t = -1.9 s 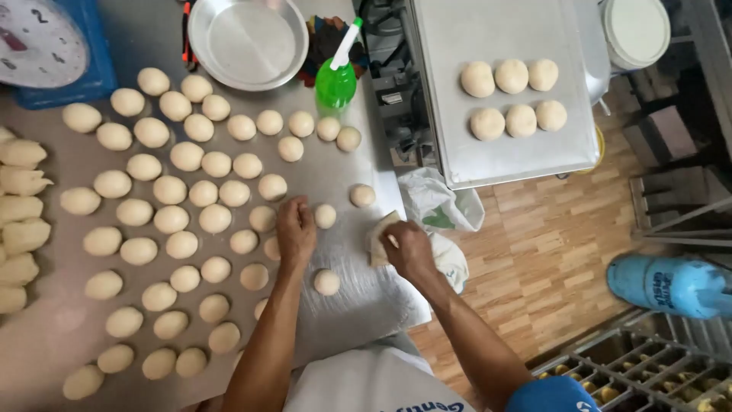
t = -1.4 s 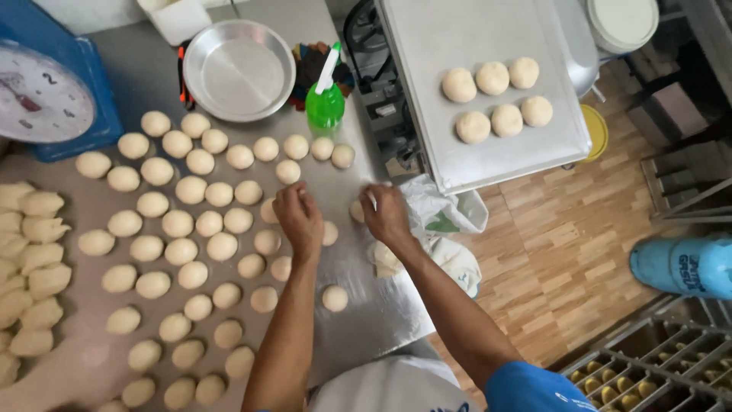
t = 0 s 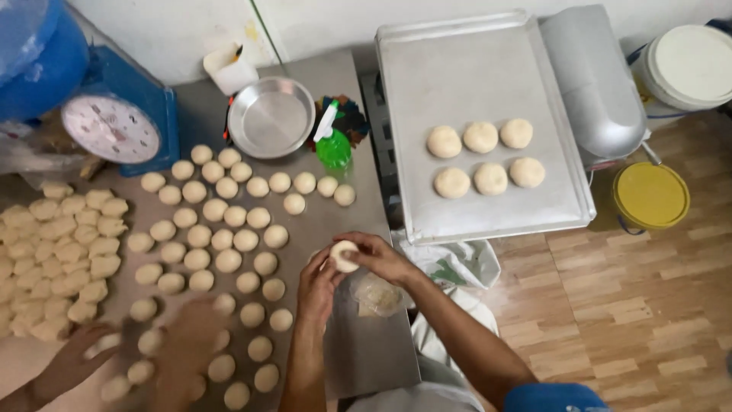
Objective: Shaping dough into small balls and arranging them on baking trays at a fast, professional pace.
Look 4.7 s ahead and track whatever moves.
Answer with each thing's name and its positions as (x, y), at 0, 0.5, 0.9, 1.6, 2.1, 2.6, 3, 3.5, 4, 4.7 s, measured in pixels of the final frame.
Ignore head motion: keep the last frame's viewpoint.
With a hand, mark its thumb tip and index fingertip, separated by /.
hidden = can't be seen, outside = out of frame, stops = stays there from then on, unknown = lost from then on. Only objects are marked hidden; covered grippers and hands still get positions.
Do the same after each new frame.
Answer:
dough ball: (344, 255) (432, 265) (535, 73) (472, 59) (468, 65) stops
dough ball: (320, 266) (325, 266) (368, 173) (470, 96) (477, 89) stops
dough ball: (344, 195) (344, 195) (344, 195) (344, 195) (344, 195) (344, 195) (343, 192) (350, 211) (387, 295) (372, 245)
dough ball: (294, 204) (294, 204) (294, 204) (294, 204) (294, 204) (294, 204) (293, 206) (304, 219) (332, 267) (335, 257)
left hand: (333, 256)/(335, 244) (324, 267)/(326, 251) (372, 175)/(368, 164) (483, 86)/(460, 71) (511, 116)/(498, 89) (413, 143)/(417, 125) (295, 202)/(288, 196) (301, 222)/(286, 214) (316, 263)/(325, 254) (319, 254)/(330, 242)
right hand: (341, 253)/(334, 237) (431, 278)/(431, 259) (535, 70)/(545, 61) (472, 50)/(470, 48) (491, 45)/(471, 39) (450, 73)/(423, 42) (325, 183)/(342, 169) (333, 214)/(346, 192) (365, 301)/(380, 291) (370, 236)/(379, 229)

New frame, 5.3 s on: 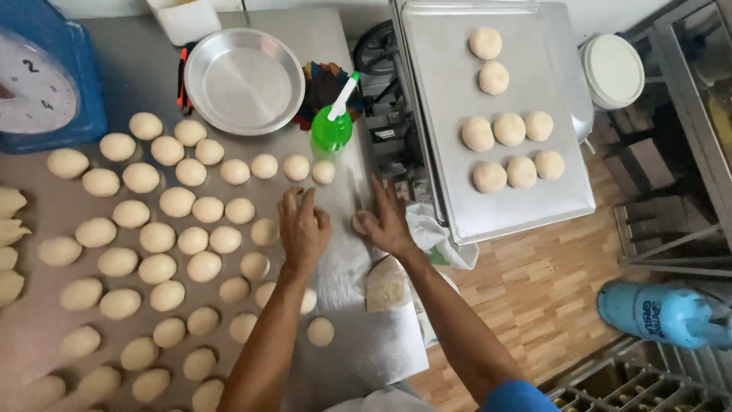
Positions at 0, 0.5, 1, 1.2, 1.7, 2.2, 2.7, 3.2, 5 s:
dough ball: (363, 222) (373, 220) (381, 235) (465, 174) (478, 44) (461, 46) stops
dough ball: (309, 229) (332, 231) (323, 230) (327, 272) (338, 287) (348, 299) (434, 227) (471, 211) (472, 77)
left hand: (316, 211)/(314, 190) (316, 177)/(324, 178) (279, 209)/(295, 200) (284, 242)/(300, 232) (293, 271)/(315, 256) (301, 276)/(320, 264) (353, 183)/(379, 179) (379, 190)/(426, 179) (336, 277)/(345, 276)
right hand: (360, 214)/(371, 175) (395, 158)/(381, 154) (383, 245)/(387, 237) (479, 174)/(478, 144) (495, 31)/(496, 37) (470, 32)/(471, 30) (492, 265)/(469, 205) (519, 200)/(493, 171) (490, 100)/(483, 63)

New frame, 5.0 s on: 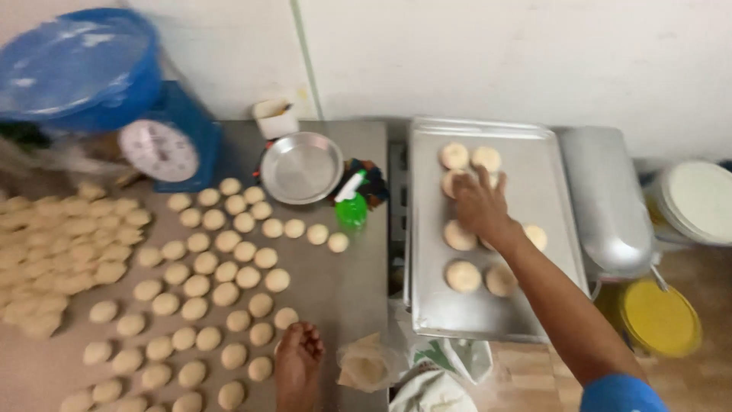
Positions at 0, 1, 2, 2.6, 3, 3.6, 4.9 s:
left hand: (298, 326)/(306, 328) outside/(12, 277) outside outside (31, 358)/outside outside (294, 370)/(287, 348)

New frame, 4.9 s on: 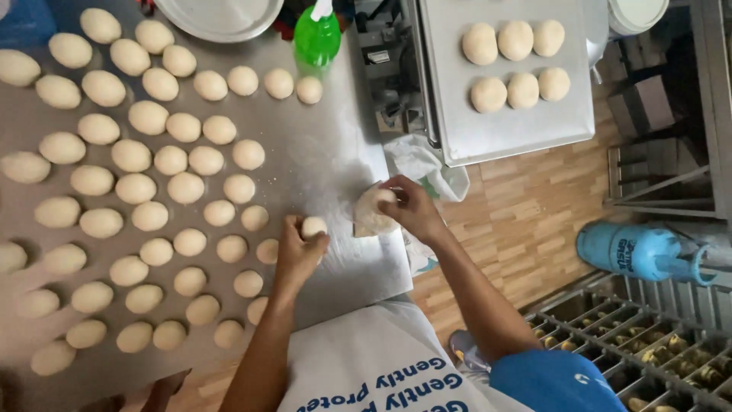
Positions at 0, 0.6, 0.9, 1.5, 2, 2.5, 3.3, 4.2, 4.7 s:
dough ball: (383, 200) (374, 205) (362, 151) (352, 141) (351, 156) (541, 62) outside outside outside
dough ball: (313, 228) (347, 201) (320, 179) (306, 163) (318, 187) (359, 146) outside outside outside
left hand: (325, 237)/(305, 220) (351, 204)/(346, 193) (313, 174)/(315, 164) (313, 131)/(308, 114) (312, 149)/(319, 144) (369, 146)/(362, 139) outside outside outside
right hand: (377, 205)/(379, 186) (369, 214)/(377, 197) (358, 160)/(357, 134) (333, 109)/(344, 83) (349, 140)/(346, 128) (541, 70)/(543, 50) outside outside outside

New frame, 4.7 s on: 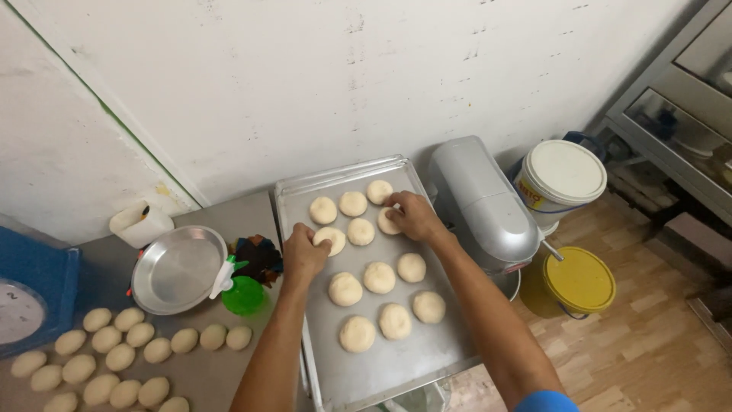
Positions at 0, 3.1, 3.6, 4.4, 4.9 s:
left hand: (328, 244)/(312, 237) outside unknown

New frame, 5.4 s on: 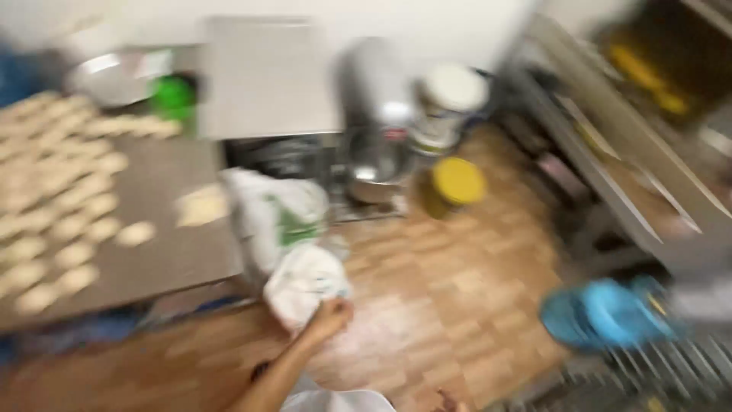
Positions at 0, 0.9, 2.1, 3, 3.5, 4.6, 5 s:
dough ball: hidden (142, 245) (117, 221) (155, 248) (154, 247) (158, 242) (159, 252)
dough ball: hidden (80, 244) (109, 226) (91, 235) (116, 229) (107, 224) (122, 238)
left hand: (348, 313)/(355, 315) (97, 240)/(96, 220) (108, 215)/(120, 222) (94, 238)/(100, 226) (120, 238)/(125, 219) (124, 186)/(136, 193) (122, 243)/(117, 233)
right hand: (470, 383)/(461, 381) (117, 249)/(124, 237) (104, 223)/(123, 206) (147, 242)/(165, 225) (154, 222)/(155, 222) (163, 239)/(171, 230) (150, 255)/(163, 243)

